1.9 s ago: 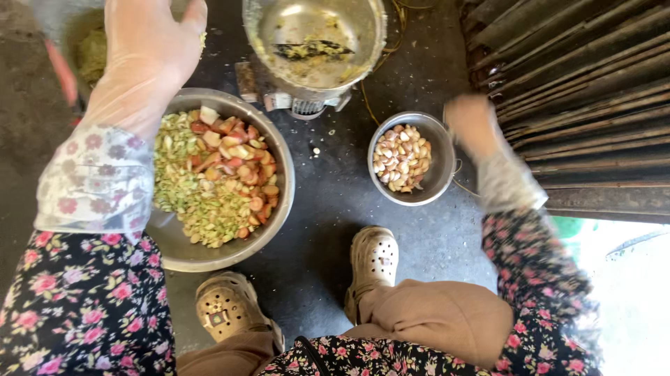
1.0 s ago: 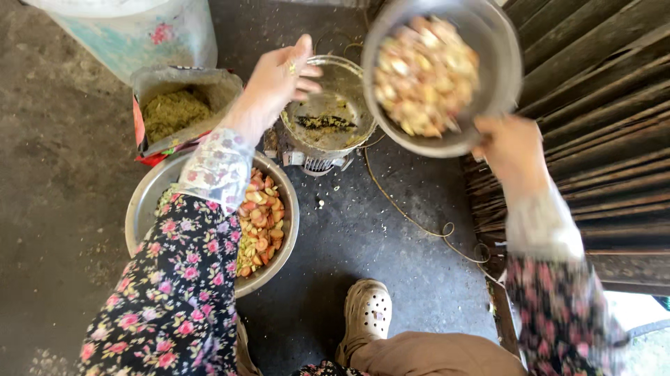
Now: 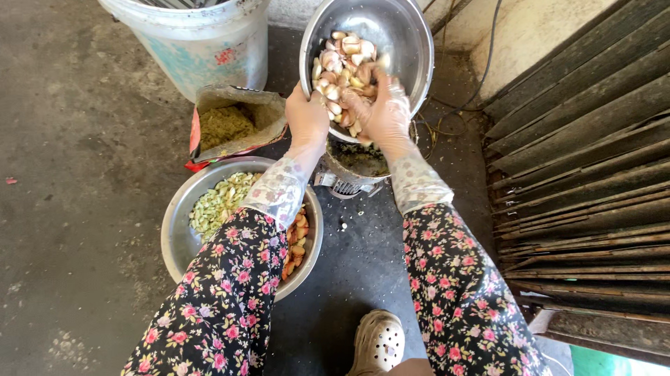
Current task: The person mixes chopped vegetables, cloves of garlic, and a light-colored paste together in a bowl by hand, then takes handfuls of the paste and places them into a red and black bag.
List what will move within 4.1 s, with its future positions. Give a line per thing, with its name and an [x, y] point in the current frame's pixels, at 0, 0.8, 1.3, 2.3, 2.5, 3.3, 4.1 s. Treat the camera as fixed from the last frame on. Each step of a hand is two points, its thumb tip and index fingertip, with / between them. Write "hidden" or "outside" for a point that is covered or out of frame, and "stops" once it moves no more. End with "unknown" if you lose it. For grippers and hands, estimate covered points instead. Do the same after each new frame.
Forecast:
small steel bowl of garlic cloves: [366, 65] [366, 68] [368, 70] [367, 124] [373, 123] [372, 124] [376, 118]
left hand: [319, 89]/[320, 79] [316, 87]/[316, 75] [315, 84]/[316, 74] [311, 110]/[312, 119] [314, 101]/[315, 119] [308, 140]/[299, 156] [290, 124]/[286, 133]
right hand: [345, 92]/[379, 71] [387, 97]/[387, 100] [350, 126]/[370, 96] [427, 142]/[421, 125] [430, 130]/[426, 109] [429, 137]/[430, 113] [429, 131]/[422, 123]

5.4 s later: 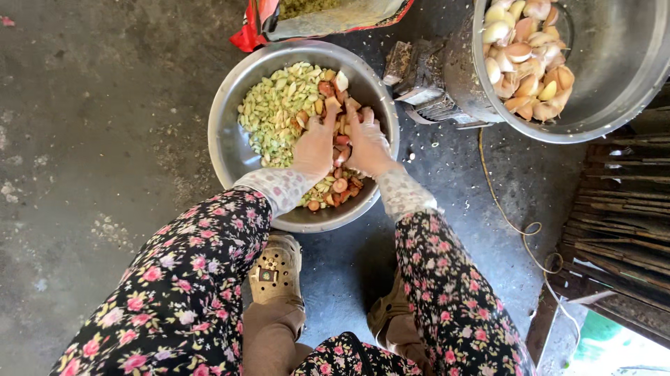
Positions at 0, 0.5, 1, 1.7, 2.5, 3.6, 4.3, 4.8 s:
small steel bowl of garlic cloves: [574, 50] [574, 50] [574, 50] [574, 50] [574, 50] [574, 50] [574, 50] [601, 32]
handful of reddish root slices: hidden [351, 123] [348, 139] [357, 140] [366, 128] [374, 127] [384, 135] [416, 158]
left hand: [325, 141]/[330, 102] [342, 157]/[334, 107] [343, 159]/[344, 119] [350, 168]/[340, 118] [379, 136]/[374, 103] [382, 117]/[380, 90] [400, 111]/[388, 83] outside
right hand: [343, 160]/[353, 102] [338, 135]/[357, 104] [351, 125]/[354, 122] [366, 123]/[354, 125] [385, 125]/[365, 104] [395, 107]/[372, 99] [399, 116]/[379, 97] [446, 144]/[431, 134]

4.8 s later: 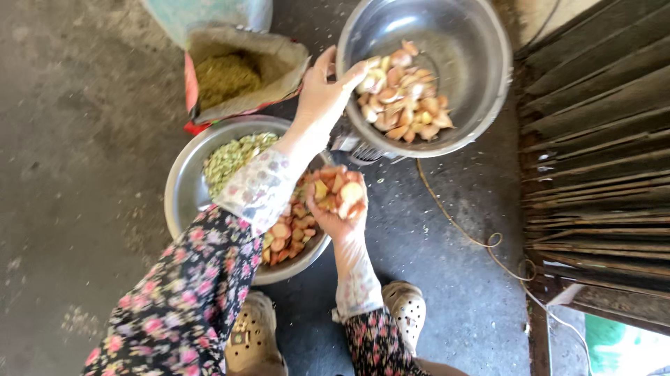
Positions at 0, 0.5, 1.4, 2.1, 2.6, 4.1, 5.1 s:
small steel bowl of garlic cloves: [424, 73] [412, 84] [414, 79] [411, 84] [406, 83] stops
handful of reddish root slices: [337, 192] [442, 206] hidden hidden hidden hidden hidden
left hand: [362, 65]/[347, 51] [348, 79]/[359, 64] [348, 65]/[357, 61] [347, 75]/[357, 69] [340, 51]/[351, 62] [282, 260]/[260, 228] [288, 230]/[279, 210]
right hand: [359, 176]/[343, 171] [468, 197]/[459, 191] [514, 102]/[479, 77] [500, 102]/[476, 83] [492, 117]/[468, 95] [278, 201]/[280, 183] [276, 204]/[283, 194]

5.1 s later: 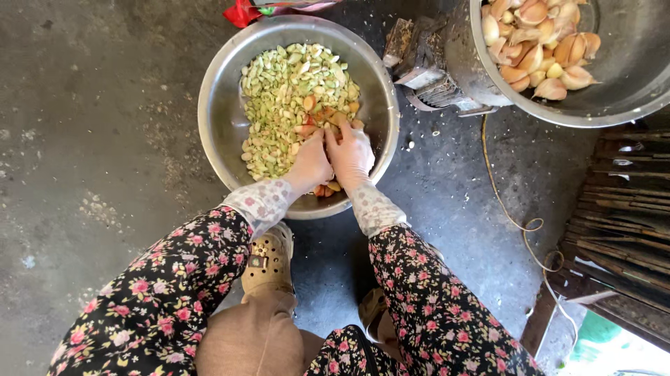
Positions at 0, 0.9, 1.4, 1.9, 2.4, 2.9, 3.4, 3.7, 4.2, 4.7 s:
small steel bowl of garlic cloves: [581, 26] [581, 26] [581, 26] [581, 26] [581, 26] [581, 26] [581, 26] [559, 15] [535, 24] [541, 34]
handful of reddish root slices: [329, 157] [355, 139] [340, 128] [347, 121] [357, 124] [366, 109] [378, 128] [441, 173] [632, 194] hidden
left hand: [330, 162]/[324, 137] [356, 151]/[351, 103] [356, 125]/[348, 98] [358, 119]/[354, 98] [347, 95]/[345, 67] [366, 118]/[368, 92] outside [456, 1]/outside outside [451, 0]/outside
right hand: [326, 129]/[336, 120] [368, 118]/[353, 110] [369, 118]/[354, 102] [367, 112]/[353, 96] [382, 111]/[358, 92] [378, 108]/[360, 88] [414, 123]/[402, 99] [484, 172]/[476, 158] outside [666, 94]/[630, 52]

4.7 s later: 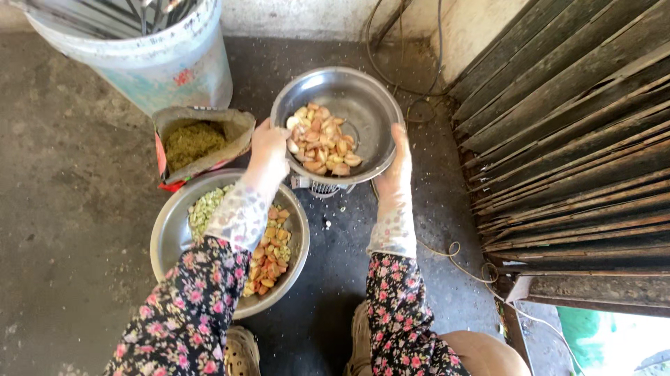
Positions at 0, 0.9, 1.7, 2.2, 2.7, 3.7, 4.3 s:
small steel bowl of garlic cloves: [337, 125] [337, 129] [337, 129] [340, 124] [360, 125] stops
large steel bowl of chopped vegetables: [230, 243] [230, 243] [230, 243] [230, 243] [230, 243] [396, 250] [403, 224]
red and black bag of paste: [201, 144] [201, 144] [201, 144] [201, 144] [201, 144] [205, 133] [310, 136]
left hand: [288, 128]/[293, 119] [291, 133]/[299, 123] [291, 132]/[298, 122] [295, 125]/[300, 120] [230, 181]/[224, 178] [174, 136]/[171, 141] [273, 190]/[262, 199]
right hand: [406, 127]/[386, 116] [400, 135]/[385, 122] [398, 136]/[385, 124] [398, 130]/[391, 118] [320, 236]/[325, 238] [449, 277]/[448, 278] [428, 224]/[433, 217]

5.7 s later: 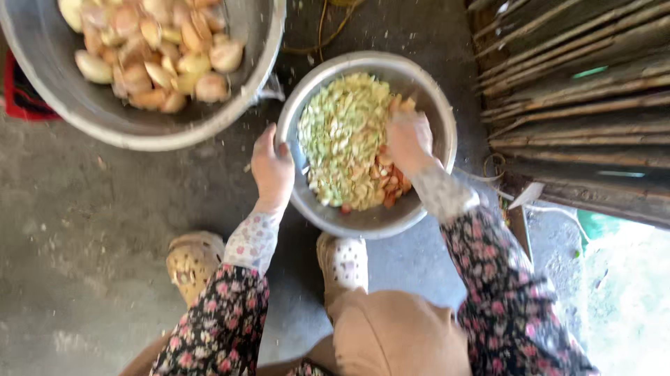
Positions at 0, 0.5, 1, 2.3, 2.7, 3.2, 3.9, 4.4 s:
small steel bowl of garlic cloves: [141, 37] [141, 37] [141, 37] outside outside [377, 45] [383, 118] [382, 122]
large steel bowl of chopped vegetables: [366, 145] [365, 145] [368, 144] [353, 167] stops
left hand: [283, 146]/[272, 126] [283, 144]/[271, 126] [285, 141]/[273, 124] [206, 144]/[196, 132] [270, 152]/[270, 143] [295, 125]/[313, 118] [369, 161]/[385, 157] [362, 163]/[378, 153]
right hand: [389, 141]/[392, 130] [395, 151]/[400, 144] [322, 133]/[325, 104] [337, 24]/[332, 26] [414, 40]/[409, 40] [432, 90]/[423, 85] [430, 153]/[428, 145] [426, 151]/[425, 154]

